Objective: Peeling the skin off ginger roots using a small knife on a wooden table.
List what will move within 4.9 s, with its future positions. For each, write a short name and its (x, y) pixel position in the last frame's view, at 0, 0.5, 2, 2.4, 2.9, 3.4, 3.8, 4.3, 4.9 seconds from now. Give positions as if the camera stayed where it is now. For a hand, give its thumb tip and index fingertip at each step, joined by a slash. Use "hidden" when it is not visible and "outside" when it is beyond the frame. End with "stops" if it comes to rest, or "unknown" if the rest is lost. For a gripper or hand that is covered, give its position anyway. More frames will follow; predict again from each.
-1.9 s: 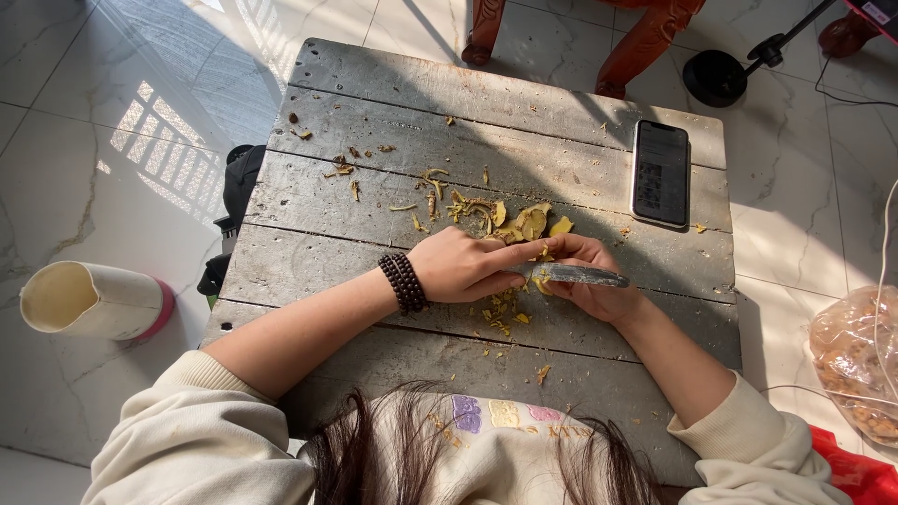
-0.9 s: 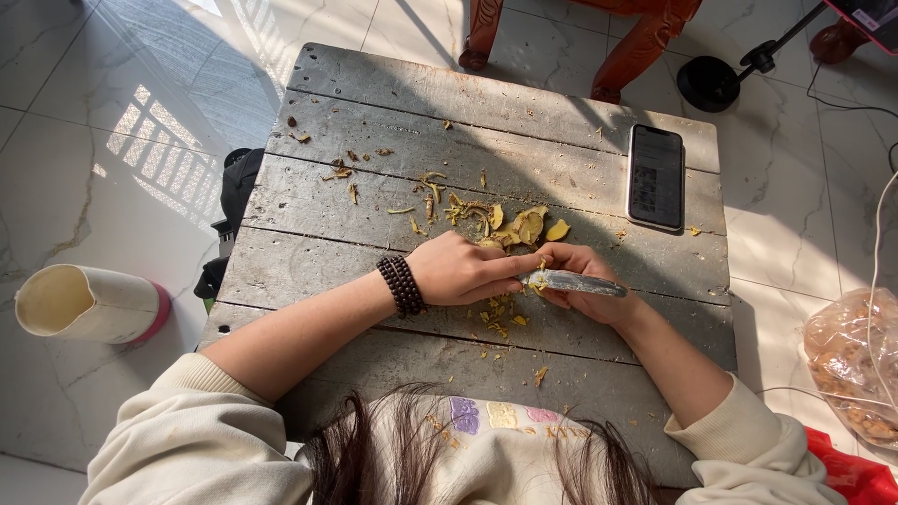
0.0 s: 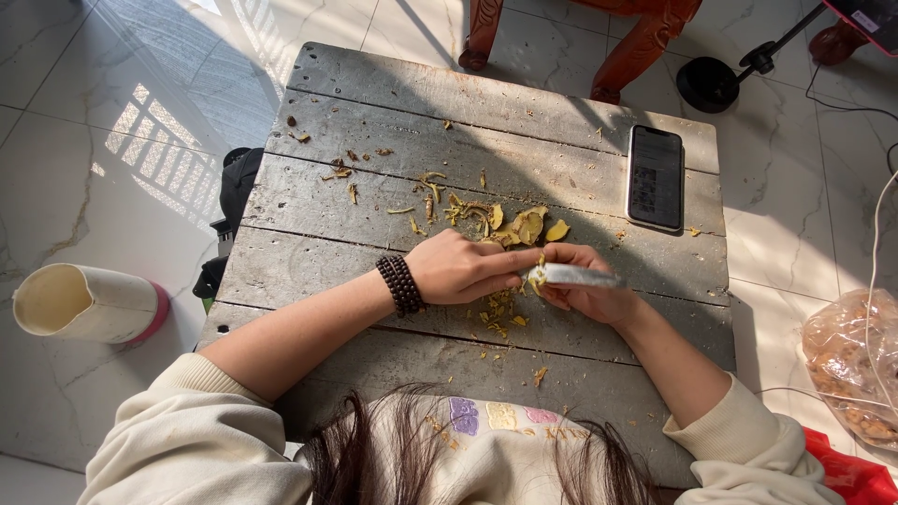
small knife: (564, 274) (553, 246) hidden (560, 282) (562, 281) (561, 260) (561, 282) (559, 284) (561, 276)
partly peeled ginger piece: (539, 281) (535, 263) (542, 276) (542, 279) (541, 281) (536, 277) (543, 276) (542, 274) (538, 281)
left hand: (515, 276)/(547, 253) (511, 261)/(532, 214) unknown

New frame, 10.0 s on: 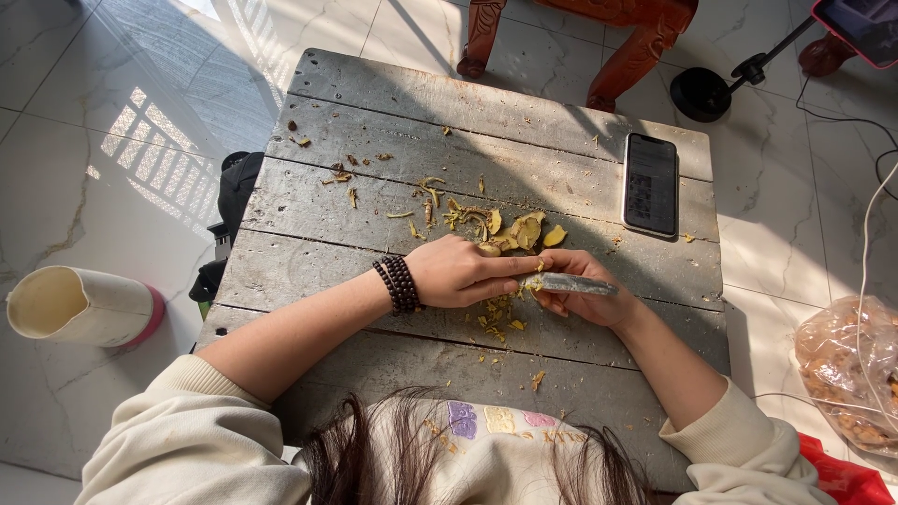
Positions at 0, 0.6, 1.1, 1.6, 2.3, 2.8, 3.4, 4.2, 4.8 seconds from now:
small knife: (557, 282) (557, 281) (555, 289) (555, 286) (556, 283) (557, 280) (558, 272) (559, 276) (560, 261)
left hand: (510, 283)/(544, 261) (510, 283)/(546, 261) (510, 287)/(545, 260) (510, 285)/(545, 253) (512, 285)/(547, 259) (512, 282)/(547, 258) (512, 273)/(546, 246) (512, 278)/(547, 254) (514, 270)/(542, 233)
right hand: (548, 280)/(533, 275) (549, 281)/(533, 274) (549, 278)/(536, 266) (548, 278)/(527, 266) (554, 281)/(530, 264) (551, 284)/(529, 262) (547, 278)/(523, 259) (548, 281)/(527, 259) (545, 279)/(535, 267)

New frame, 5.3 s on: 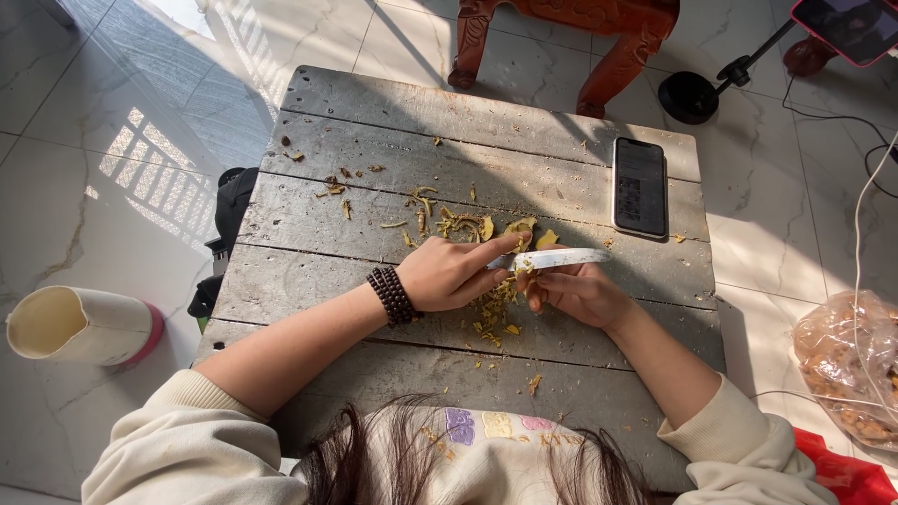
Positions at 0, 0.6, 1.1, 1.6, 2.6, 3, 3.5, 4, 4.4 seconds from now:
small knife: (547, 258) (545, 271) (544, 281) (544, 286) (545, 290) (547, 282) (547, 288) (546, 288) (550, 281)
left hand: (501, 272)/(529, 232) (503, 281)/(527, 247) (504, 284)/(530, 251) (504, 287)/(530, 248) (506, 291)/(534, 262) stops
right hand: (541, 281)/(529, 268) (538, 279)/(526, 258) (547, 275)/(531, 257) (544, 273)/(532, 257) (539, 274)/(527, 247) (545, 266)/(532, 245) (544, 269)/(534, 249) stops

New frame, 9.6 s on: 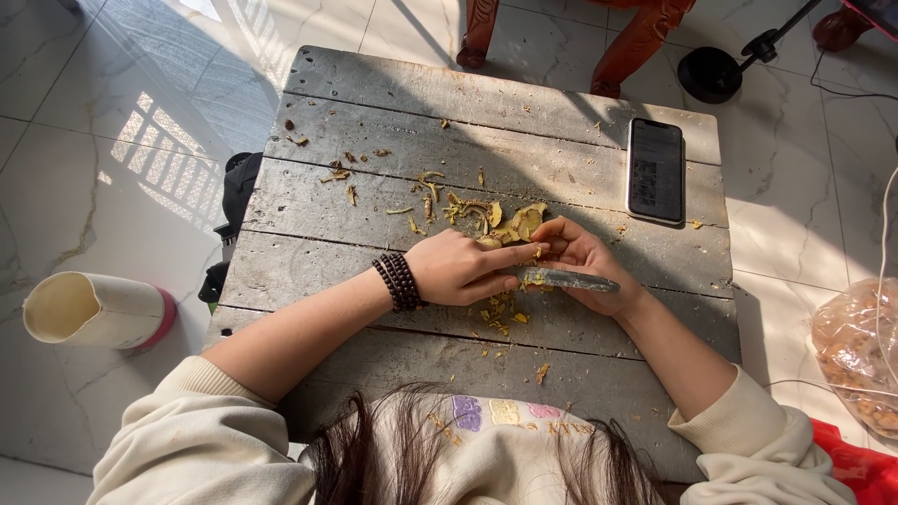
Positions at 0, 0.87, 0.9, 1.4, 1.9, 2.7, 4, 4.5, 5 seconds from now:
small knife: (553, 278) (556, 271) (556, 271) (560, 261) (560, 258) (559, 253) (554, 251) (560, 261) (560, 266)
left hand: (510, 277)/(542, 248) (512, 273)/(540, 244) (512, 273)/(540, 244) (510, 266)/(538, 240) (510, 265)/(538, 239) (510, 263)/(542, 230) (514, 261)/(536, 218) (514, 271)/(541, 232) (515, 272)/(546, 234)
right hand: (546, 265)/(535, 236) (543, 267)/(536, 233) (543, 268)/(537, 232) (538, 269)/(537, 232) (537, 269)/(539, 230) (540, 263)/(574, 211) (546, 260)/(557, 227) (558, 265)/(547, 222) (559, 266)/(539, 246)

